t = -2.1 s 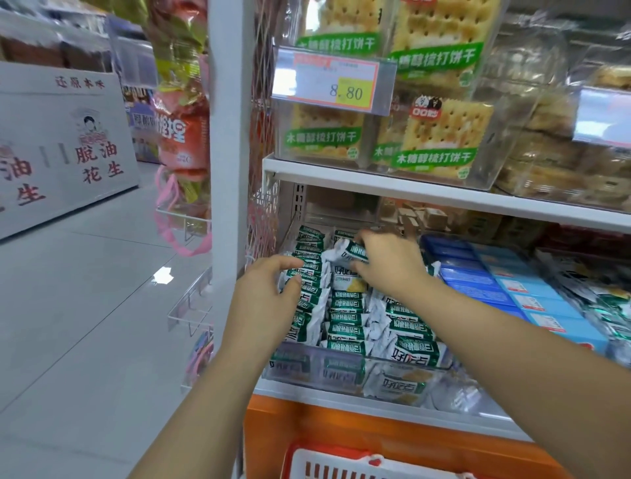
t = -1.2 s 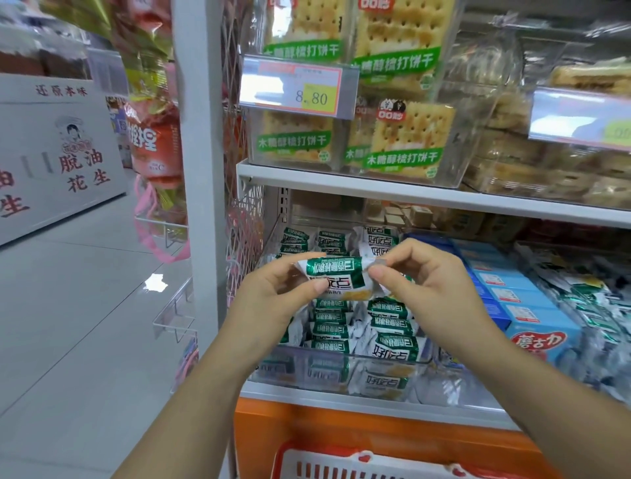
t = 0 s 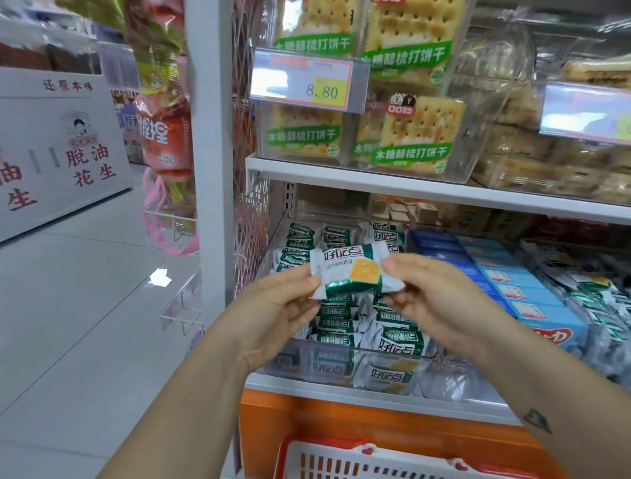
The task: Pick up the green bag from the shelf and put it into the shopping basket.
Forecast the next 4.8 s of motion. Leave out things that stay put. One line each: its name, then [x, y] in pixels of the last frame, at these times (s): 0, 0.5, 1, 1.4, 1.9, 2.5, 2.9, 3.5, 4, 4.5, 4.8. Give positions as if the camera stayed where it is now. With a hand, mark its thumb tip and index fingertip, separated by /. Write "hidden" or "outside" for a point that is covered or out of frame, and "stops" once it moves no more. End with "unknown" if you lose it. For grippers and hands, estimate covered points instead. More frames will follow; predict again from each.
green and white cracker packet: [352, 270] [354, 273] [357, 278] [374, 299] [407, 279] [394, 286] [389, 299] stops
green and white cracker packet: [338, 269] [338, 269] [338, 269] [338, 269] [338, 269] [338, 269] [336, 270] [331, 243] [337, 267] [343, 276] [347, 271]
left hand: [323, 284]/[324, 272] [334, 272]/[329, 268] [350, 287]/[349, 258] [371, 305]/[372, 296] [318, 263]/[325, 250] [284, 272]/[286, 257] [280, 271]/[282, 255] [304, 267]/[297, 226] [326, 279]/[333, 252] [332, 269]/[332, 291] [320, 278]/[320, 275]
right hand: [378, 267]/[374, 264] [373, 283]/[380, 285] [380, 284]/[380, 275] [376, 300]/[383, 277] [397, 295]/[402, 251] [371, 277]/[369, 228] [335, 274]/[325, 248] [335, 251]/[325, 230] [368, 267]/[373, 269] [362, 268]/[374, 276] [368, 263]/[366, 269]

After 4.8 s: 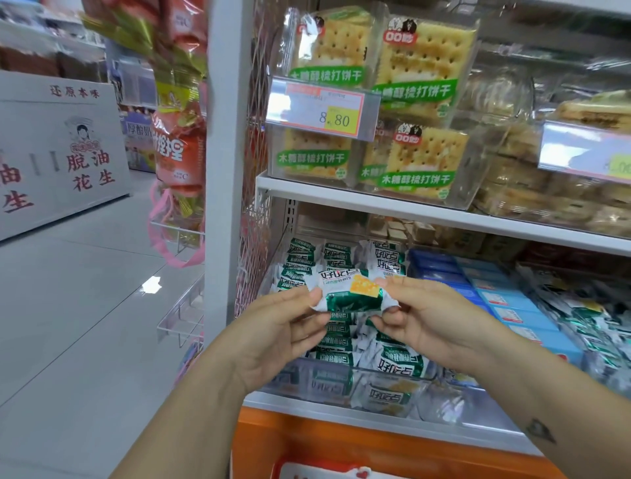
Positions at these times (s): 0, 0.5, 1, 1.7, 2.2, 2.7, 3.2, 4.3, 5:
green and white cracker packet: [350, 290] [344, 294] [347, 303] [374, 314] [401, 325] stops
green and white cracker packet: hidden hidden hidden [341, 277] [341, 277] [341, 277] [337, 275] [353, 285] [367, 290]
left hand: [325, 297]/[324, 293] [312, 298]/[317, 291] [331, 285]/[324, 298] [345, 293]/[354, 313] [388, 318]/[375, 283] [392, 322]/[379, 282] [278, 280]/[287, 261] [346, 294]/[347, 266] [353, 288]/[357, 311]
right hand: [371, 283]/[368, 289] [367, 288]/[377, 297] [363, 304]/[376, 310] [370, 329]/[378, 310] [407, 325]/[405, 302] [409, 319]/[398, 290] [334, 273]/[330, 250] [336, 304]/[338, 263] [401, 279]/[383, 264]

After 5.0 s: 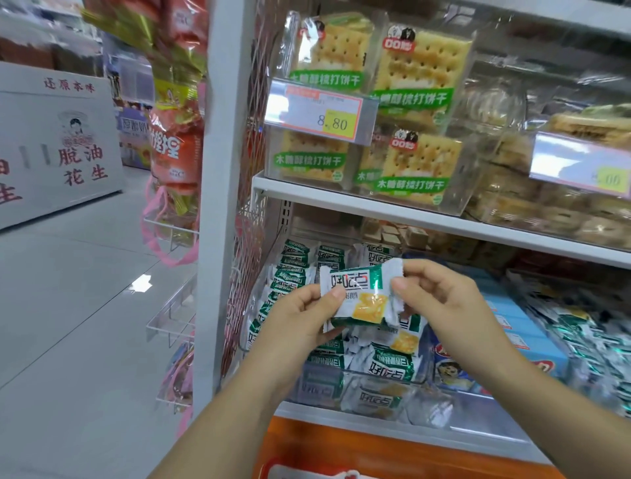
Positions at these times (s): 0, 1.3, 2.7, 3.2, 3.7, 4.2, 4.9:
green and white cracker packet: [360, 293] outside outside hidden hidden hidden hidden
green and white cracker packet: [331, 257] [331, 257] [331, 257] [331, 257] [330, 273] [320, 279] [350, 314]
left hand: [346, 291]/[349, 314] outside [353, 356]/[357, 330] [285, 285]/[291, 268] [286, 287]/[295, 269] [304, 302]/[302, 264] [337, 311]/[341, 309]
right hand: [394, 282]/[377, 267] outside [421, 380]/[409, 368] [326, 262]/[321, 246] [330, 275]/[337, 261] [322, 289]/[306, 267] [376, 296]/[376, 313]

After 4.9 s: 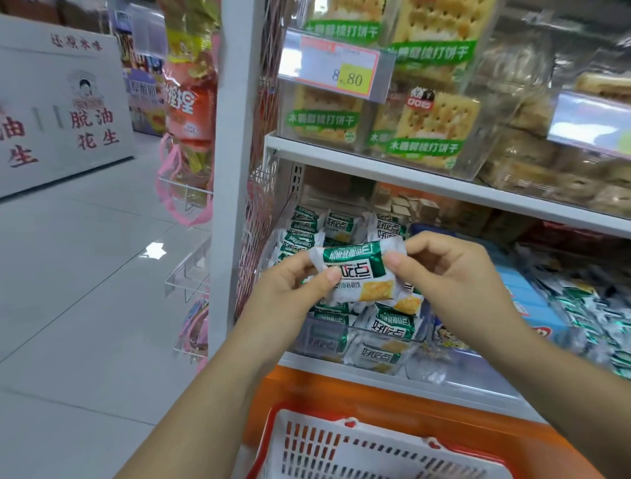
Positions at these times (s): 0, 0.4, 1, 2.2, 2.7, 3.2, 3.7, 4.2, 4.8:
green and white cracker packet: [357, 271] [353, 281] [362, 273] [340, 272] [349, 264] [307, 240] [296, 206] [304, 203] [304, 203]
left hand: [345, 267]/[348, 266] [335, 270]/[344, 292] [333, 281]/[336, 271] [330, 264]/[322, 232] [334, 252]/[348, 262] [303, 237]/[310, 236] [277, 240]/[274, 213] [273, 243]/[274, 220] [268, 239]/[274, 220]
right hand: [382, 254]/[382, 268] [374, 272]/[367, 263] [395, 269]/[386, 266] [375, 285]/[373, 280] [356, 260]/[357, 250] [311, 267]/[326, 231] [296, 205]/[310, 207] [328, 218]/[327, 201] [344, 232]/[348, 225]

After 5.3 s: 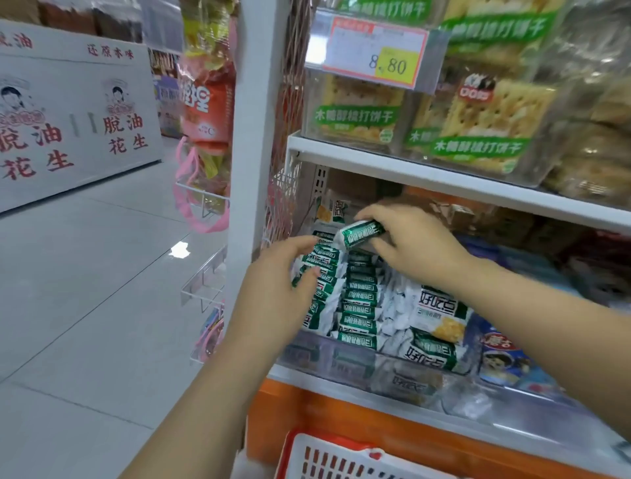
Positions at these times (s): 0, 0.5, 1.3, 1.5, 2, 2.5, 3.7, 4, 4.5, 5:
green and white cracker packet: [359, 234] [362, 273] [352, 278] [363, 270] [361, 276] [354, 272] [369, 273] [341, 266] [332, 218] [334, 223]
left hand: [318, 262]/[321, 229] [356, 274]/[359, 258] [329, 249]/[345, 262] [333, 264]/[341, 260] [326, 271]/[329, 260] [333, 256]/[330, 278] [355, 257]/[363, 265] [335, 261]/[337, 256] [306, 265]/[295, 233] [308, 273]/[307, 239]
right hand: [370, 233]/[353, 212] [384, 261]/[388, 258] [385, 254]/[385, 276] [391, 258]/[383, 269] [389, 266]/[395, 277] [374, 263]/[383, 275] [369, 285]/[370, 259] [335, 312]/[334, 242] [317, 228]/[342, 208] [357, 264]/[356, 232]

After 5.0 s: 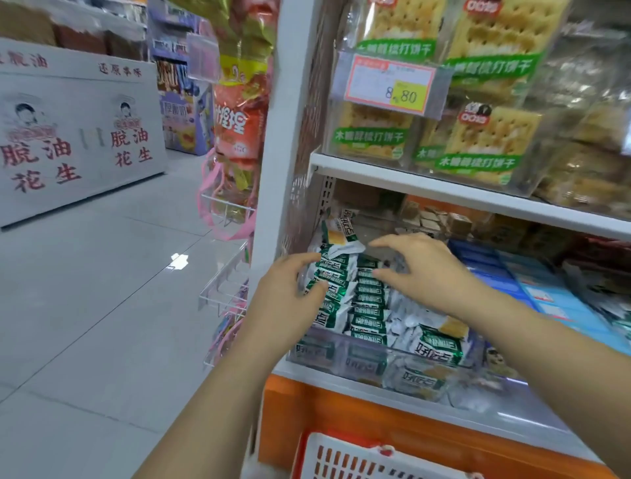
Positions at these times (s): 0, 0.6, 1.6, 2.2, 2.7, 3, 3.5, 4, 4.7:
green and white cracker packet: [368, 339] [383, 326] [384, 275] [515, 403] [515, 422] [517, 427] [516, 431] [515, 419] [468, 325]
left hand: [327, 275]/[323, 244] [388, 319]/[389, 313] [362, 242]/[375, 239] [501, 385]/[485, 369] [482, 396]/[484, 417] [488, 409]/[493, 420] [501, 410]/[501, 413] [518, 423]/[515, 367] [459, 332]/[446, 313]
right hand: [369, 267]/[366, 238] [437, 337]/[421, 293] [432, 334]/[426, 287] [562, 431]/[527, 413] [573, 432]/[577, 454] [567, 431]/[579, 459] [554, 431]/[545, 443] [540, 434]/[553, 433] [479, 353]/[488, 314]

